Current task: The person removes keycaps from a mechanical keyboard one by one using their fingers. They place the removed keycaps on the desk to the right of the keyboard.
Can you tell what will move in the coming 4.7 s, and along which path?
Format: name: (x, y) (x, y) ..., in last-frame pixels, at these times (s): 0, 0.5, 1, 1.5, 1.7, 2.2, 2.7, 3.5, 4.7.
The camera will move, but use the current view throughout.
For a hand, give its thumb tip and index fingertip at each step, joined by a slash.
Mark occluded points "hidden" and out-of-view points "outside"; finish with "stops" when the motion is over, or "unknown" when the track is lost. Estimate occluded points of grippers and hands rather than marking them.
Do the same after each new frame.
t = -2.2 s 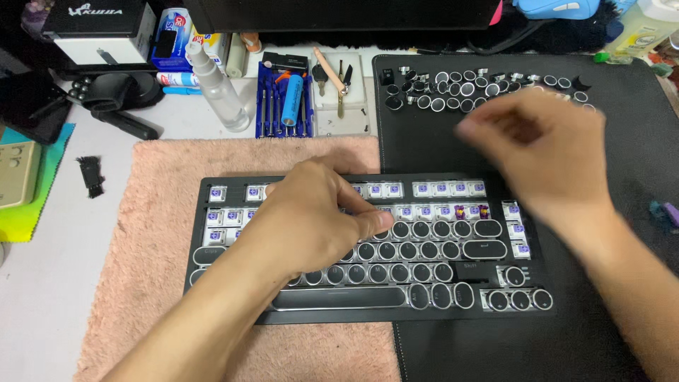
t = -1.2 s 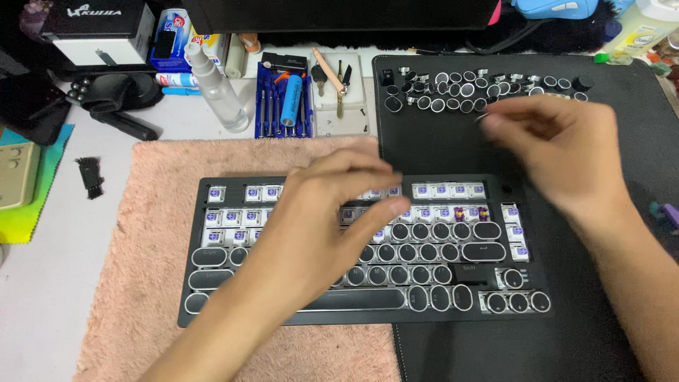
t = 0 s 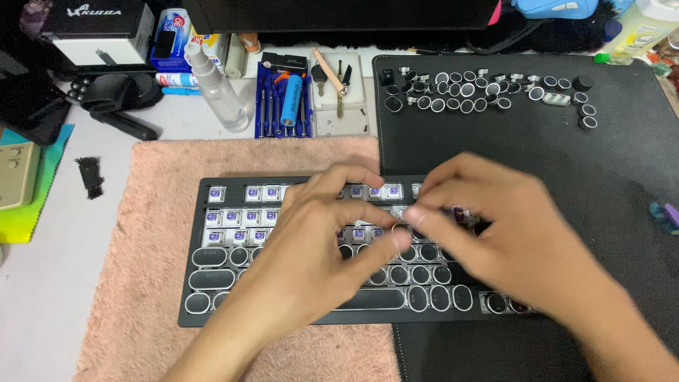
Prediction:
round black keycap: (401, 230) (407, 218) (414, 205) (521, 110) (518, 106) stops
round black keycap: (420, 231) (420, 231) (420, 231) (420, 231) (420, 231) (419, 228) (419, 225) (553, 111) (530, 106)
left hand: (411, 255)/(404, 234) (400, 216)/(404, 223) (407, 205)/(410, 204) (361, 222)/(368, 222) (367, 234)/(369, 225) stops
right hand: (415, 213)/(414, 218) (405, 230)/(407, 228) (424, 210)/(420, 216) (528, 108)/(538, 132) (524, 102)/(527, 114) (421, 217)/(419, 217) (405, 236)/(413, 238) (560, 107)/(559, 103) (426, 225)/(436, 232)

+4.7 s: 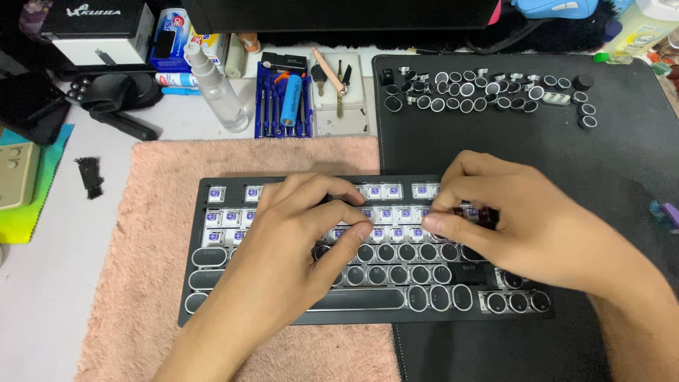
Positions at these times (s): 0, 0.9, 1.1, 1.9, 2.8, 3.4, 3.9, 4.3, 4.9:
round black keycap: (438, 220) (559, 115) (545, 117) (543, 107) stops
round black keycap: (460, 230) (460, 230) (460, 230) (460, 230) (459, 222) (584, 114) (557, 110) stops
oval black keycap: (487, 229) (487, 229) (487, 229) (487, 229) (487, 229) (487, 229) (487, 229) (487, 229) (494, 213)
right hand: (426, 225)/(436, 232) (568, 118)/(565, 106) (548, 124)/(549, 107) (551, 111)/(551, 97) (450, 229)/(465, 235) (593, 101)/(599, 103) (556, 106)/(565, 103) (500, 204)/(496, 207) (495, 220)/(504, 243)

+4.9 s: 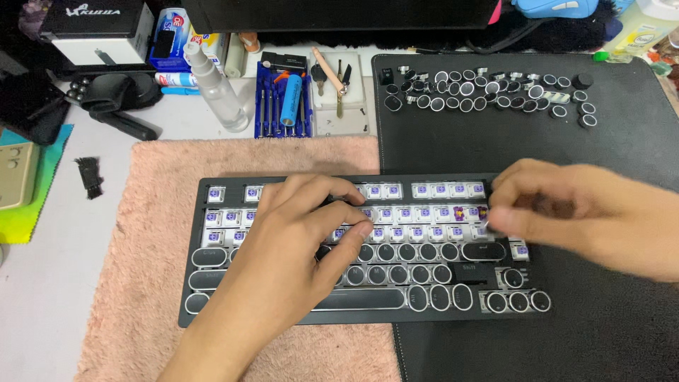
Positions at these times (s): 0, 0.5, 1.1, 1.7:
oval black keycap: (494, 213) (582, 138) (580, 124) (581, 124)
left hand: (368, 233)/(367, 227) (368, 233)/(367, 227) (366, 232)/(365, 226) (206, 262)/(220, 242)
right hand: (495, 219)/(504, 243) (586, 136)/(591, 127) (588, 117)/(595, 110) (243, 287)/(246, 264)

